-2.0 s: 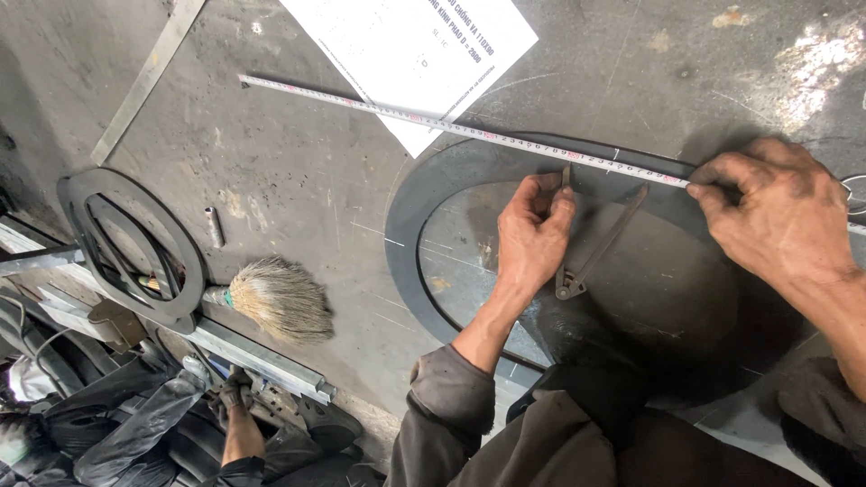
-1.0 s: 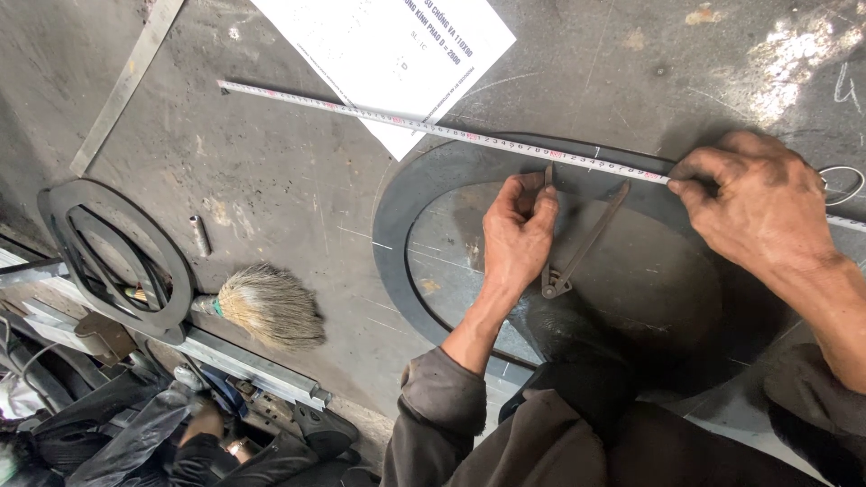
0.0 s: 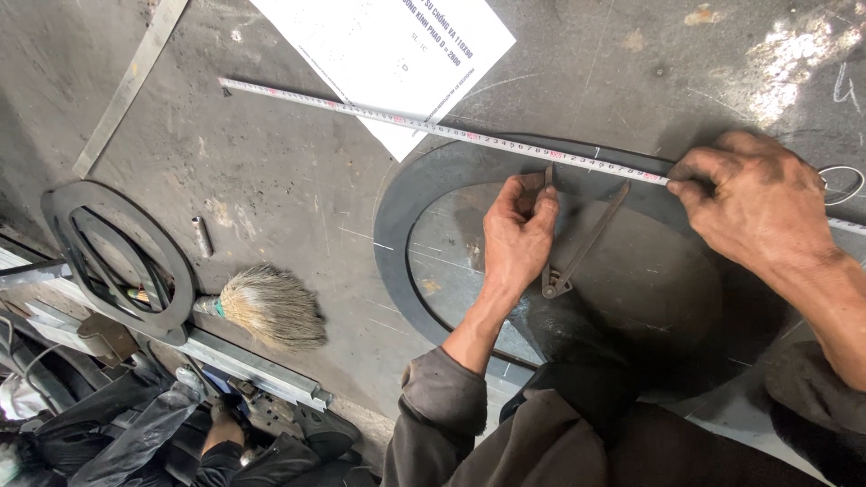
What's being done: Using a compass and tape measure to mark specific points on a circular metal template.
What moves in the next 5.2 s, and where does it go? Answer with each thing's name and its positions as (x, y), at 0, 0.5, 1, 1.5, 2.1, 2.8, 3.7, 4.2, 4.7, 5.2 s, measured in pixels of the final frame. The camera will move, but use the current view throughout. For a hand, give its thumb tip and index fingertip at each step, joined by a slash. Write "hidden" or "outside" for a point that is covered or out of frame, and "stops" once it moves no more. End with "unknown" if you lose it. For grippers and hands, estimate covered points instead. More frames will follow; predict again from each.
metal divider compass: (571, 257) (570, 258) (570, 261) (572, 261) (573, 261) (573, 263) (596, 256) (623, 271) (624, 278) (635, 283)
white tape measure: (534, 150) (535, 151) (536, 151) (538, 151) (539, 152) (535, 154) (585, 158) stops
left hand: (551, 190)/(545, 180) (550, 193)/(545, 182) (551, 194)/(547, 187) (553, 195)/(550, 187) (554, 197)/(551, 187) (552, 197)/(547, 186) (579, 208)/(563, 186) (675, 225)/(658, 192) (620, 198)/(618, 209) (619, 198)/(616, 208)
right hand: (678, 190)/(686, 183) (678, 192)/(686, 186) (679, 195)/(689, 188) (682, 195)/(692, 188) (682, 196)/(693, 190) (676, 194)/(686, 185) (608, 270)/(620, 239) (628, 263)/(626, 246) (654, 248)/(637, 253) (663, 242)/(640, 249)

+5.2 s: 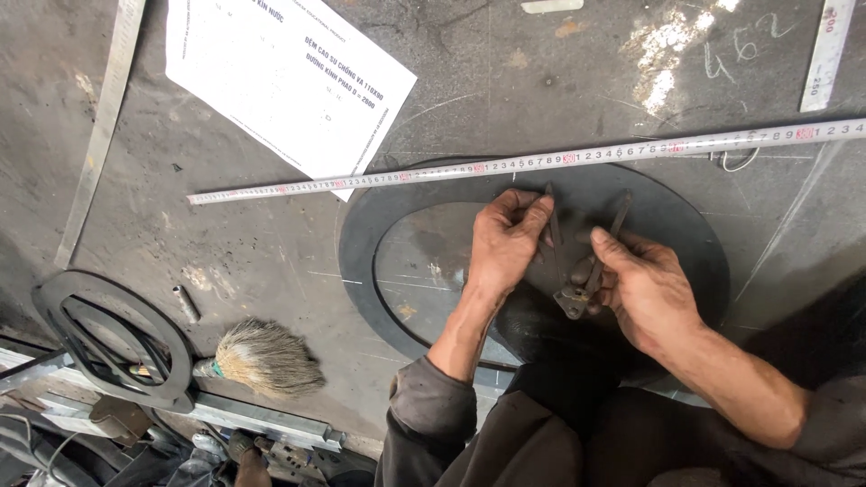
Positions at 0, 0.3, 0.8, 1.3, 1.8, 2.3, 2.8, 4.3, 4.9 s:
metal divider compass: (582, 276) (575, 277) (568, 288) (617, 298) (620, 302) (622, 305) (629, 311) (648, 317) (656, 267)
left hand: (549, 200)/(551, 209) (549, 198)/(550, 206) (566, 212)/(567, 212) (630, 221)/(623, 215) (634, 223)/(627, 217) (635, 223)/(627, 217) (638, 227)/(631, 224) (551, 348)/(555, 344) (623, 289)/(630, 285)
right hand: (599, 233)/(584, 243) (595, 233)/(577, 247) (605, 264)/(579, 276) (652, 279)/(626, 288) (660, 282)/(633, 291) (658, 282)/(634, 291) (666, 284)/(642, 294) (662, 278)/(626, 243) (648, 266)/(643, 241)

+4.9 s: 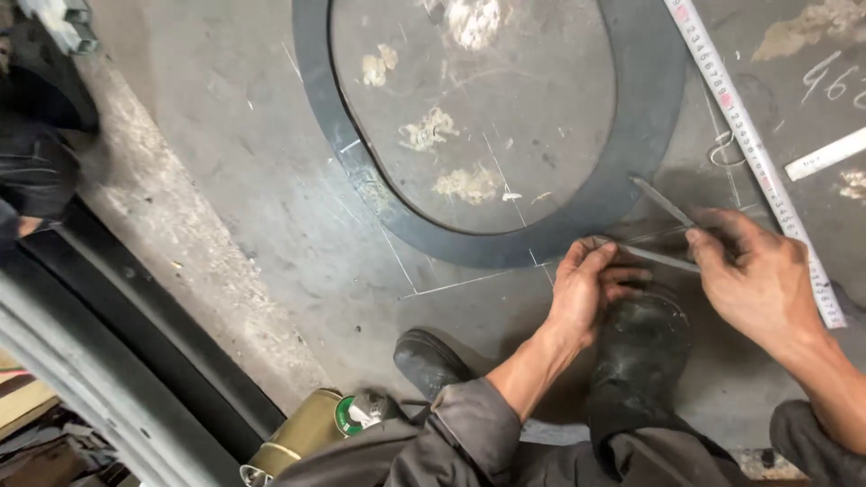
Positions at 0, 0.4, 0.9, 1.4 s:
metal divider compass: (679, 243) (679, 237) (718, 200) (740, 197)
left hand: (610, 245)/(614, 246) (610, 236)/(615, 238) (648, 206)/(654, 209) (658, 205)/(667, 208)
right hand: (697, 234)/(702, 213) (697, 226)/(705, 206) (747, 180)/(757, 166) (762, 180)/(772, 162)

